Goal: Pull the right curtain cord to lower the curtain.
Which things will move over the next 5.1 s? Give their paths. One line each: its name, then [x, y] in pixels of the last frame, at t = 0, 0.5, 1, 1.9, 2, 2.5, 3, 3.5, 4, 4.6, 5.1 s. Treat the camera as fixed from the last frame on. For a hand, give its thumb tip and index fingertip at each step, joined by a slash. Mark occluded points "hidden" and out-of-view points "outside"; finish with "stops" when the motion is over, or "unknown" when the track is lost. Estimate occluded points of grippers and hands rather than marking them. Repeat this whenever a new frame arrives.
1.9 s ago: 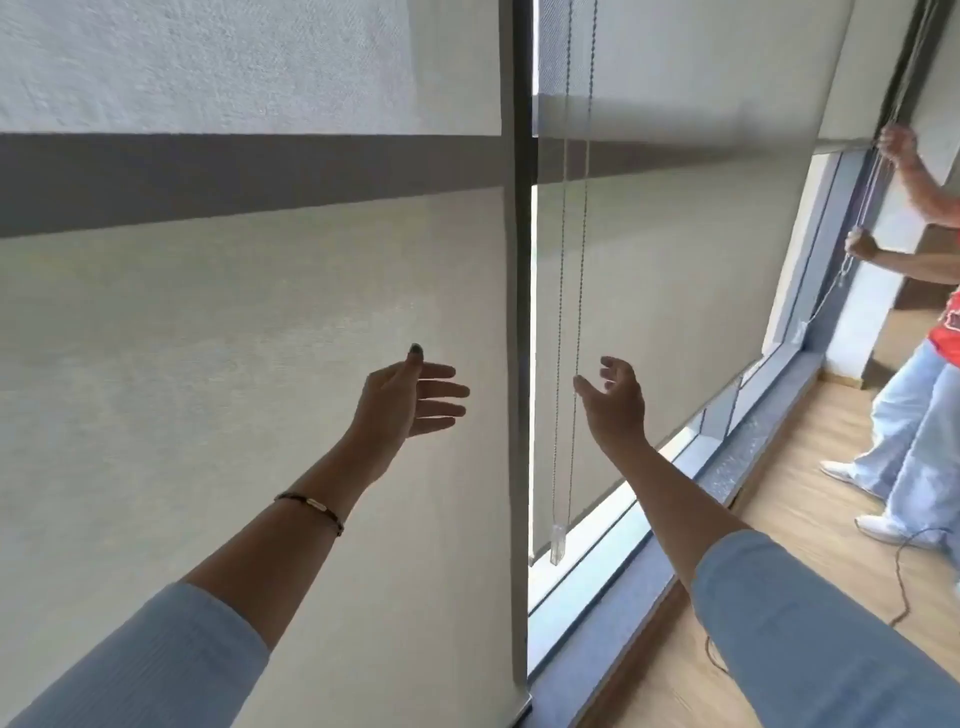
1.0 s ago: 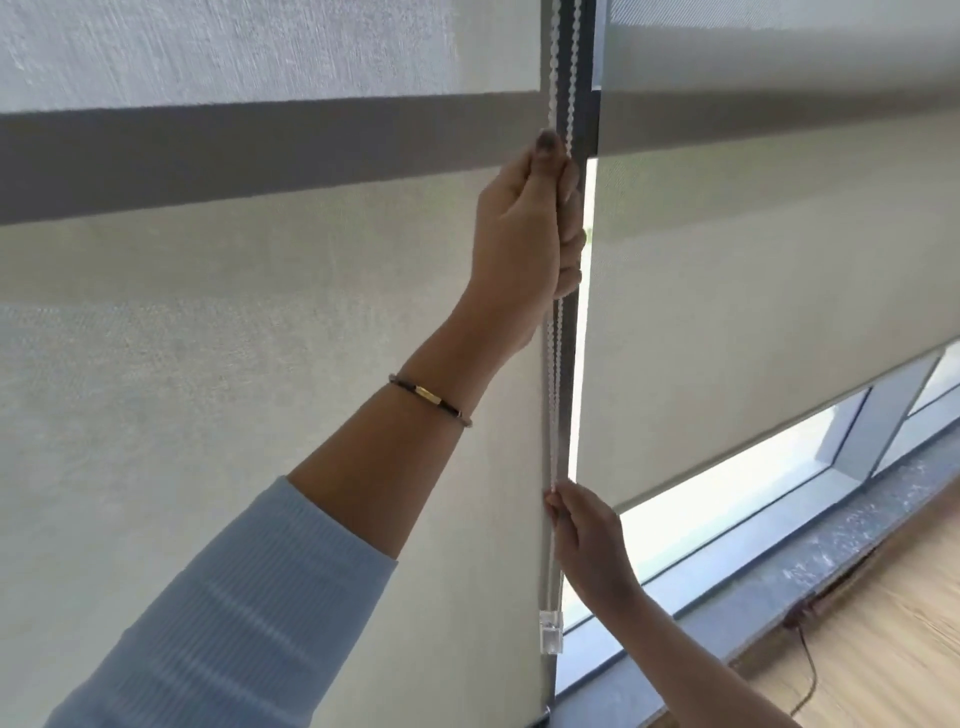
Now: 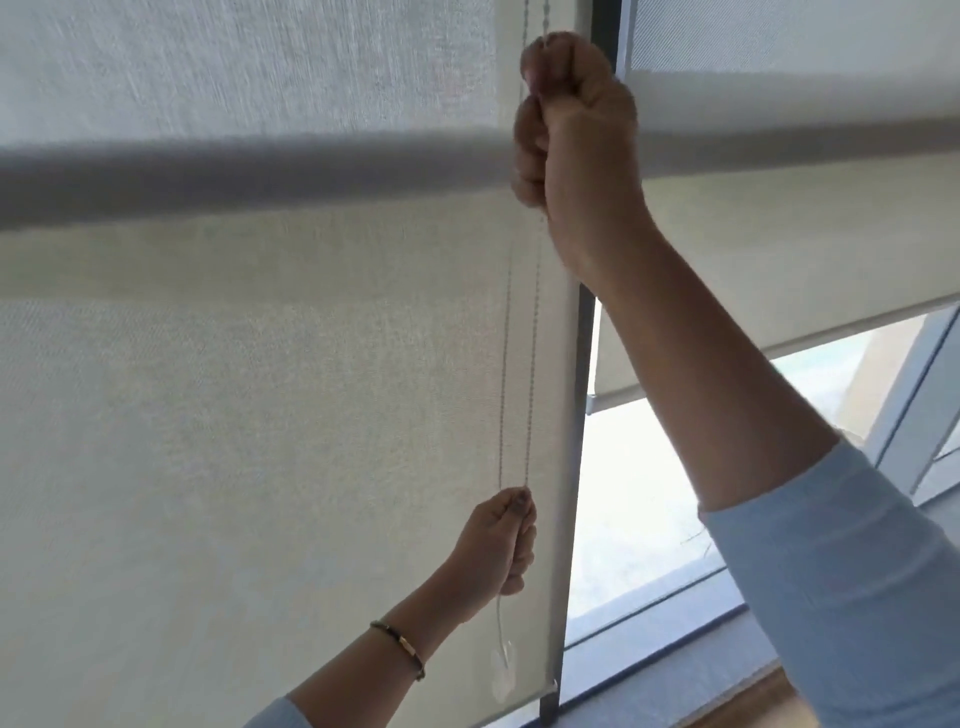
white beaded curtain cord: [525, 330] [524, 321] [507, 325] [528, 280] [534, 303] [527, 274] [481, 241] [496, 286] [503, 198] [527, 222] [527, 265]
grey roller blind: [285, 360] [269, 332] [266, 311] [266, 284] [264, 283] [244, 257] [214, 196] [234, 194] [223, 160] [207, 123] [199, 91]
left hand: [527, 494]/[521, 528] [478, 162]/[553, 197] outside/[505, 85] [528, 459]/[503, 503] [532, 478]/[507, 527] [435, 225]/[506, 257] outside [484, 12]/[477, 108] [501, 211]/[502, 288] [524, 333]/[500, 393] [524, 402]/[502, 454]
right hand: [547, 103]/[528, 93] [531, 351]/[520, 362] [519, 514]/[507, 508] [539, 34]/[522, 13] [538, 106]/[529, 85] [528, 292]/[519, 316] [480, 400]/[484, 425] [497, 463]/[492, 476] [555, 260]/[506, 215] outside [545, 48]/[528, 98]

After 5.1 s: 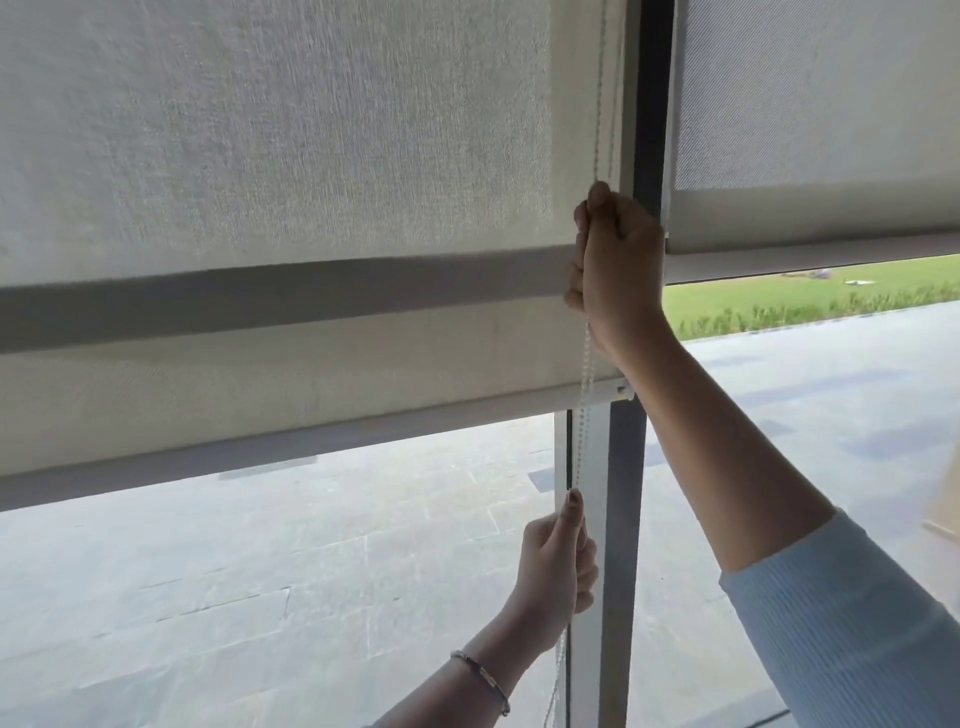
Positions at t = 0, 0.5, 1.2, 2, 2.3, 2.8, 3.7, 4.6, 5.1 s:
white beaded curtain cord: [585, 368] [594, 318] [600, 361] [600, 390] [591, 386] [594, 415] [578, 418] [598, 414] [585, 411]
grey roller blind: [315, 225] [322, 193] [317, 179] [303, 163] [301, 135] [304, 149] [286, 134] [232, 143] [221, 136]
left hand: [580, 496]/[558, 549] [539, 297]/[598, 323] [589, 198]/[585, 257] [587, 215]/[582, 283] [579, 237]/[572, 302] [580, 251]/[578, 318] [565, 268]/[559, 332] [564, 273]/[558, 338] [556, 242]/[545, 316]
right hand: [601, 191]/[586, 231] [595, 323]/[574, 350] [600, 391]/[594, 428] [598, 420]/[596, 457] [590, 435]/[588, 469] [596, 452]/[592, 484] [600, 454]/[587, 486] [620, 404]/[601, 426] [599, 418]/[580, 439]

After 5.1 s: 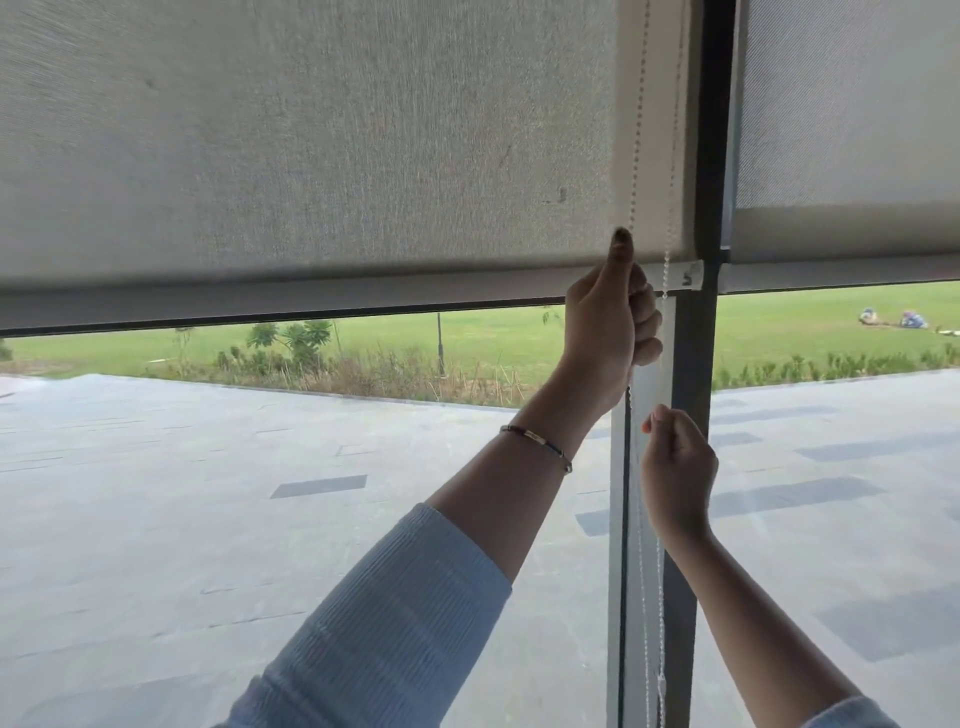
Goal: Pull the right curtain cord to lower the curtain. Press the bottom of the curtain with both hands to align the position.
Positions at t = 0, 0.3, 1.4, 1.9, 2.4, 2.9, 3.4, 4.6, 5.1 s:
white beaded curtain cord: [654, 383] [655, 383] [681, 426] hidden hidden hidden hidden hidden hidden
grey roller blind: [353, 158] [357, 161] [251, 149] outside outside outside hidden hidden hidden
left hand: [629, 233]/[618, 298] [631, 224]/[621, 282] [286, 296]/[231, 213] outside unknown
right hand: [663, 413]/[644, 433] [662, 425]/[643, 446] [367, 308]/[397, 244] outside unknown

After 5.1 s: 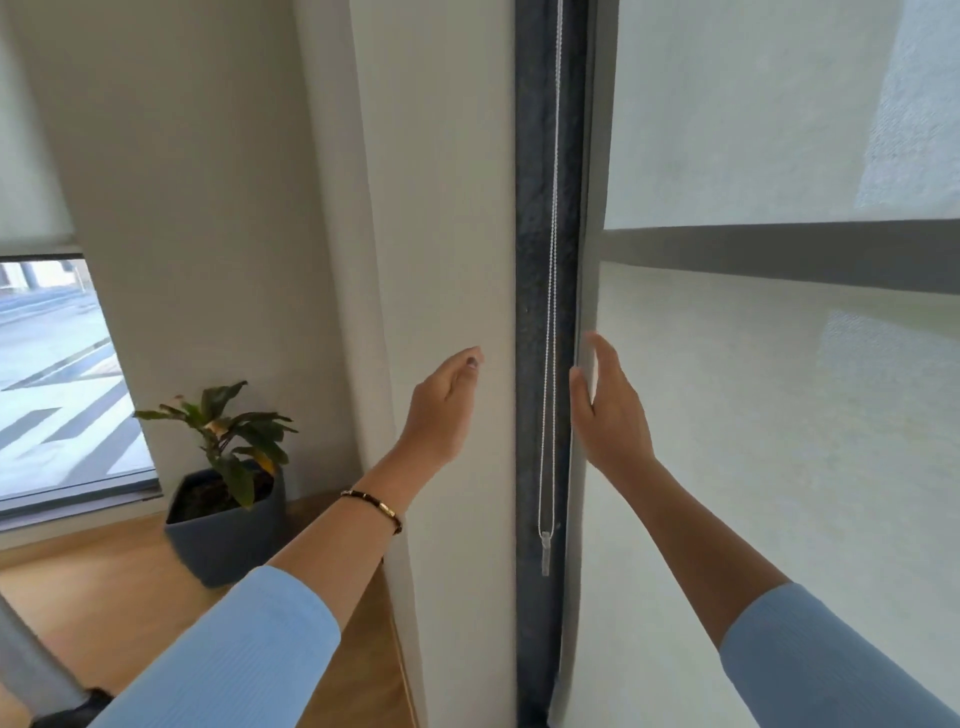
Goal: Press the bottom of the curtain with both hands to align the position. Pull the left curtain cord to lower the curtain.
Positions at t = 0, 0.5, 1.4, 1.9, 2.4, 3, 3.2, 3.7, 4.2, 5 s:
white beaded curtain cord: [552, 293] [552, 293] [505, 324] [433, 344] [420, 371] [369, 354] [360, 352] [346, 328] [383, 318] [432, 284]
grey roller blind: [780, 360] [780, 360] [780, 360] [780, 360] [532, 424] [429, 400] [441, 389] [408, 361] [403, 350] [540, 334]
left hand: [478, 363]/[484, 354] [521, 340]/[531, 335] [518, 362]/[521, 368] [454, 380]/[456, 388] [456, 341]/[438, 325] [389, 223]/[379, 271] [382, 263]/[372, 306] [376, 344]/[364, 382] [405, 425]/[386, 456] [408, 65]/[405, 107]
right hand: [577, 370]/[589, 337] [559, 348]/[564, 343] [555, 333]/[547, 340] [473, 337]/[486, 343] [449, 393]/[449, 418] [397, 430]/[406, 460] [407, 471]/[386, 475] [429, 373]/[430, 371] [403, 194]/[374, 214] [454, 418]/[411, 420]

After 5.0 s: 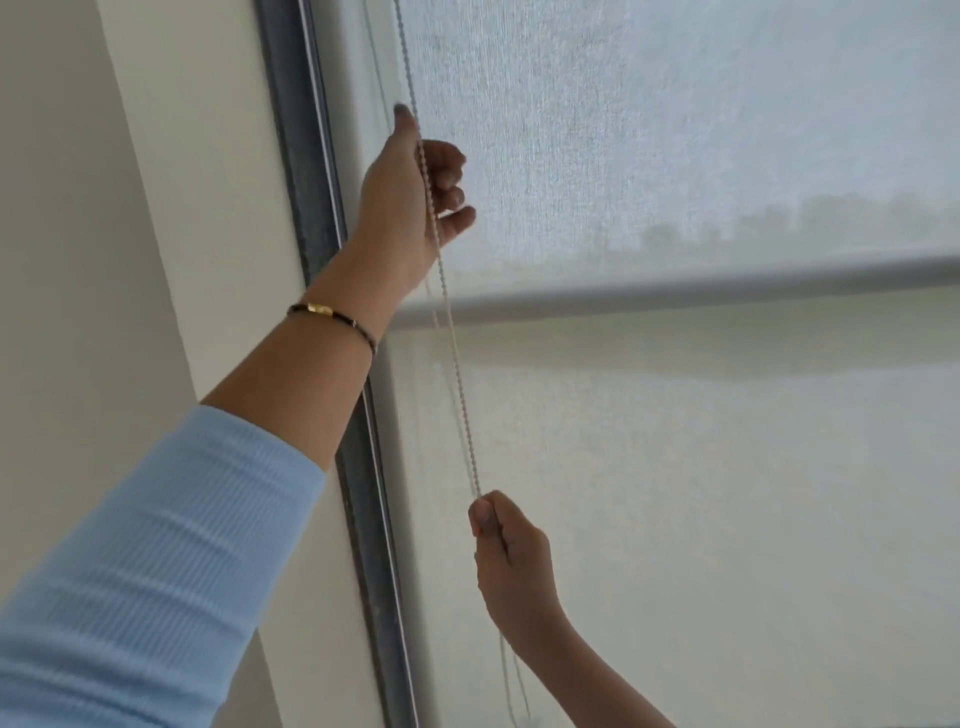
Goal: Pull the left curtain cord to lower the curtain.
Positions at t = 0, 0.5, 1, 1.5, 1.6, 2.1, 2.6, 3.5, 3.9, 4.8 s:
white beaded curtain cord: [456, 368] [527, 349] [561, 299] [576, 351] [576, 349] [562, 348] [538, 338] [482, 335] [492, 339] [533, 348]
grey roller blind: [675, 360] [710, 357] [724, 317] [731, 309] [730, 298] [707, 293] [710, 277] [700, 243] [697, 227] [732, 202]
left hand: [409, 118]/[462, 171] [482, 76]/[479, 145] [565, 298]/[563, 365] [597, 457]/[586, 524] [599, 486]/[579, 553] [487, 240]/[549, 264] [496, 118]/[490, 181] [491, 377]/[482, 440] [515, 479]/[513, 551] [488, 272]/[564, 291]
right hand: [490, 510]/[479, 539] [512, 520]/[493, 516] [569, 224]/[523, 232] [568, 250]/[553, 253] [577, 291]/[567, 306] [583, 439]/[584, 470] [589, 560]/[583, 567] [554, 305]/[519, 298] [497, 274]/[460, 285] [545, 410]/[546, 412]

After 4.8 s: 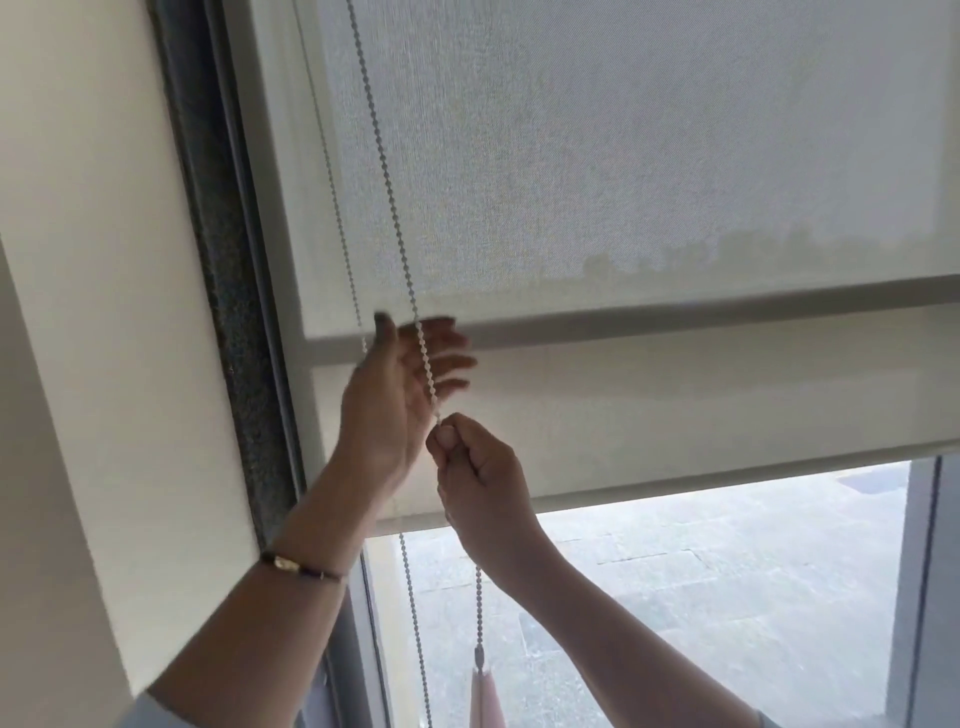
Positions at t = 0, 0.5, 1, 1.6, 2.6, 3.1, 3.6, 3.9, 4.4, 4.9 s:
white beaded curtain cord: [432, 390] [459, 382] [585, 371] [757, 338] [404, 362] [297, 382] [315, 404] [335, 422] [353, 422] [333, 408]
grey roller blind: [622, 248] [662, 213] [617, 218] [700, 190] [600, 220] [517, 230] [524, 228] [531, 223] [543, 215] [556, 203]
left hand: [386, 317]/[462, 334] [423, 224]/[416, 297] [541, 204]/[538, 281] [688, 158]/[689, 242] [379, 270]/[379, 339] [309, 425]/[314, 494] [327, 487]/[331, 552] [356, 539]/[348, 608] [379, 574]/[364, 654] [267, 304]/[349, 332]
right hand: [450, 451]/[440, 456] [504, 508]/[501, 527] [597, 454]/[595, 465] [807, 422]/[795, 425] [455, 312]/[428, 335] [324, 282]/[287, 307] [300, 299]/[260, 307] [313, 321]/[286, 333] [345, 388]/[333, 415] [347, 445]/[340, 472]

